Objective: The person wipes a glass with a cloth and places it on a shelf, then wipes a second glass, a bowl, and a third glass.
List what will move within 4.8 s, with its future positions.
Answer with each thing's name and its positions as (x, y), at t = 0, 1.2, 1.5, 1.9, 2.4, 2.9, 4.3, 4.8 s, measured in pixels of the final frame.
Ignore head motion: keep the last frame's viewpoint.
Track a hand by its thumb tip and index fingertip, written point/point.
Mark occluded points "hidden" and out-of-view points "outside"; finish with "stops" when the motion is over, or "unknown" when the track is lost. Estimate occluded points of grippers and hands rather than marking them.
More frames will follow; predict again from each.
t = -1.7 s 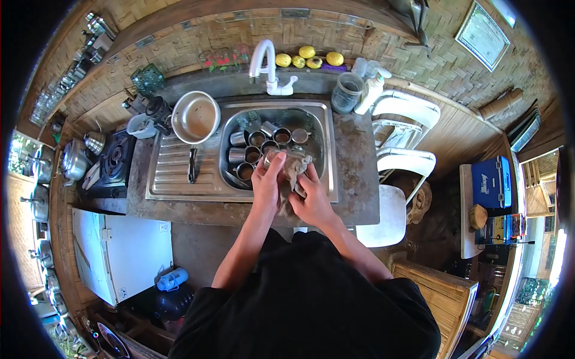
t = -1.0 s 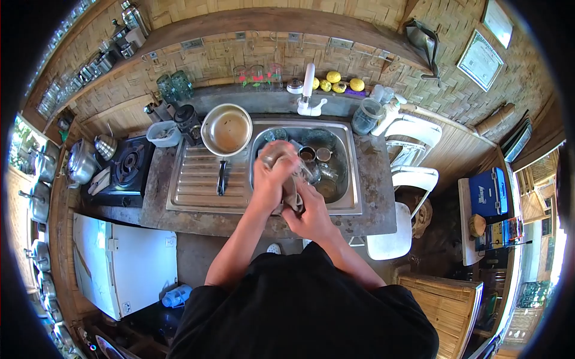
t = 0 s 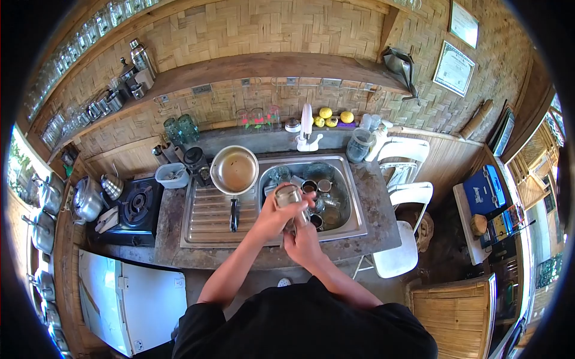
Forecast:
clear drinking glass: (291, 205) (291, 244) (300, 237) (294, 238) (296, 224) (284, 222) (291, 215) (298, 223)
grey-brown cloth: (291, 224) (304, 276) (297, 272) (310, 274) (297, 248) (328, 226) (297, 206) (304, 204)
left hand: (304, 204)/(303, 193) (286, 240)/(301, 233) (308, 234)/(309, 227) (290, 231)/(302, 226) (306, 214)/(305, 216) (274, 205)/(290, 215) (287, 212)/(296, 206) (296, 219)/(299, 212)
right hand: (287, 231)/(286, 214) (302, 265)/(290, 261) (300, 257)/(295, 249) (303, 262)/(293, 256) (302, 250)/(297, 234) (335, 227)/(328, 219) (304, 217)/(301, 204) (311, 216)/(303, 209)

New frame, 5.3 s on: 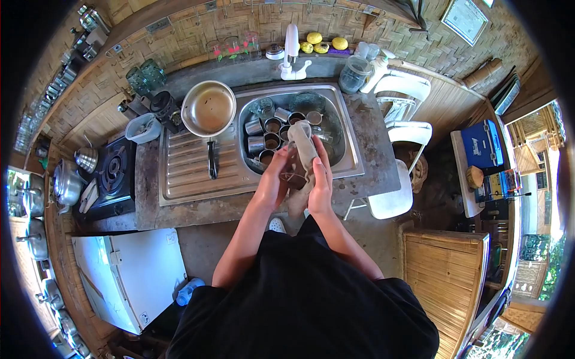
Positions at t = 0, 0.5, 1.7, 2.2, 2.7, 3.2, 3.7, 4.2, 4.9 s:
clear drinking glass: (295, 162) (278, 158) (291, 166) (302, 174) (301, 169) (300, 170) (294, 171) (297, 169) (310, 155)
grey-brown cloth: (302, 162) (284, 157) (289, 158) (292, 179) (293, 177) (294, 174) (287, 188) (293, 186) (308, 174)
left hand: (283, 151)/(294, 146) (251, 144)/(270, 140) (260, 138)/(276, 135) (254, 157)/(263, 161) (289, 170)/(287, 157) (291, 161)/(289, 160) (268, 151)/(292, 164) (289, 165)/(289, 165) (314, 162)/(297, 144)
right hand: (320, 157)/(310, 140) (297, 171)/(283, 158) (300, 155)/(297, 145) (319, 153)/(293, 150) (318, 157)/(301, 153) (311, 154)/(301, 168) (285, 168)/(294, 160) (302, 144)/(300, 165) (316, 132)/(315, 146)

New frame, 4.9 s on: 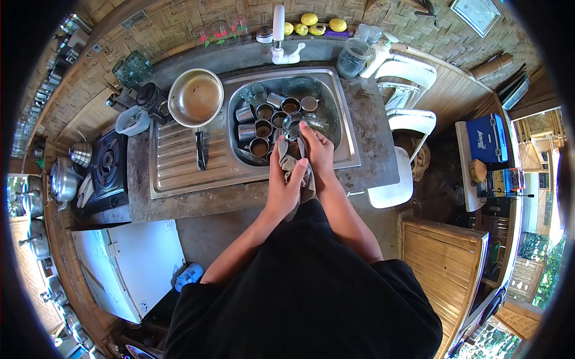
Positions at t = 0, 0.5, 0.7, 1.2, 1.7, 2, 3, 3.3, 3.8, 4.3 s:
clear drinking glass: (297, 149) (325, 145) (339, 137) (348, 131) (361, 139) (369, 127) (363, 119) (365, 121) (377, 120) (388, 135)
grey-brown cloth: (295, 171) (311, 169) (322, 159) (325, 137) (339, 139) (346, 149) (344, 137) (339, 143) (342, 120) (356, 148)
left hand: (300, 158)/(284, 137) (299, 117)/(320, 128) (308, 115)/(325, 131) (312, 117)/(325, 121) (324, 110)/(340, 110) (322, 110)/(339, 111) (326, 115)/(347, 115) (325, 117)/(345, 119) (332, 103)/(344, 101) (357, 113)/(366, 126)
right hand: (305, 124)/(304, 139) (323, 140)/(323, 134) (348, 122)/(341, 130) (348, 127)/(348, 126) (361, 138)/(362, 139) (374, 125)/(372, 128) (376, 128)/(359, 126) (371, 135)/(366, 129) (386, 128)/(371, 127) (392, 114)/(383, 135)

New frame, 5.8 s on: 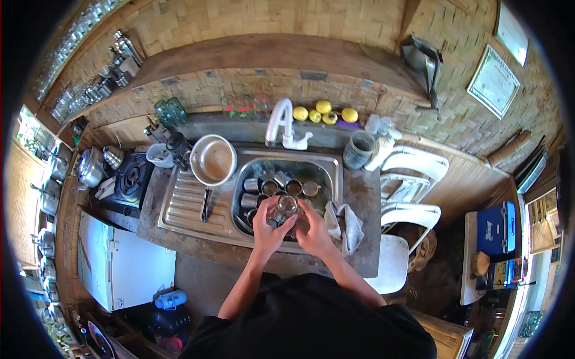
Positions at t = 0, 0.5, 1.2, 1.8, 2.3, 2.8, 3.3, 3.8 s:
clear drinking glass: (287, 206) (214, 134) hidden hidden hidden hidden hidden hidden
left hand: (295, 217)/(279, 198) (219, 154)/(212, 122) unknown
right hand: (296, 221)/(299, 200) (228, 156)/(233, 123) unknown

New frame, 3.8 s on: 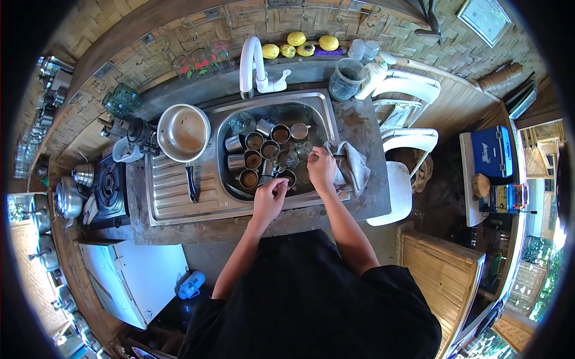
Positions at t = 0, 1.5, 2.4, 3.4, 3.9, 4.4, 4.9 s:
grey-brown cloth: (349, 167) (351, 161) (272, 205) (268, 227) (285, 232) (285, 243) (279, 226)
clear drinking glass: (305, 151) (288, 177) (233, 203) (258, 211) (286, 243) (272, 244) (252, 222)
left hand: (286, 184)/(286, 181) (287, 173)/(277, 166) (241, 190)/(230, 173) (267, 187)/(260, 174) (302, 215)/(301, 190) (285, 208)/(297, 185) (269, 187)/(260, 169)
right hand: (312, 155)/(315, 148) (355, 158)/(357, 154) (269, 209)/(270, 196) (270, 226)/(275, 207) (276, 234)/(282, 212) (292, 243)/(278, 215) (276, 226)/(285, 203)

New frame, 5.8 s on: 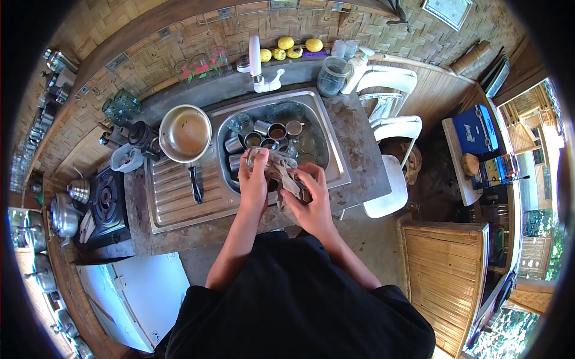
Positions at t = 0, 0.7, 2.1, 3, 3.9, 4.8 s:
grey-brown cloth: (287, 181) (277, 213) (274, 182) (293, 207) (278, 175) (273, 173)
clear drinking glass: (269, 162) (263, 174) (267, 158) (271, 167) (268, 149) (268, 152)
left hand: (263, 152)/(261, 149) (270, 167)/(261, 160) (264, 153)/(283, 149) (266, 162)/(285, 158) (264, 138)/(281, 136) (260, 135)/(278, 142)
right hand: (286, 191)/(293, 168) (275, 202)/(265, 179) (278, 188)/(265, 158) (298, 193)/(278, 182) (283, 176)/(273, 151) (279, 183)/(267, 154)

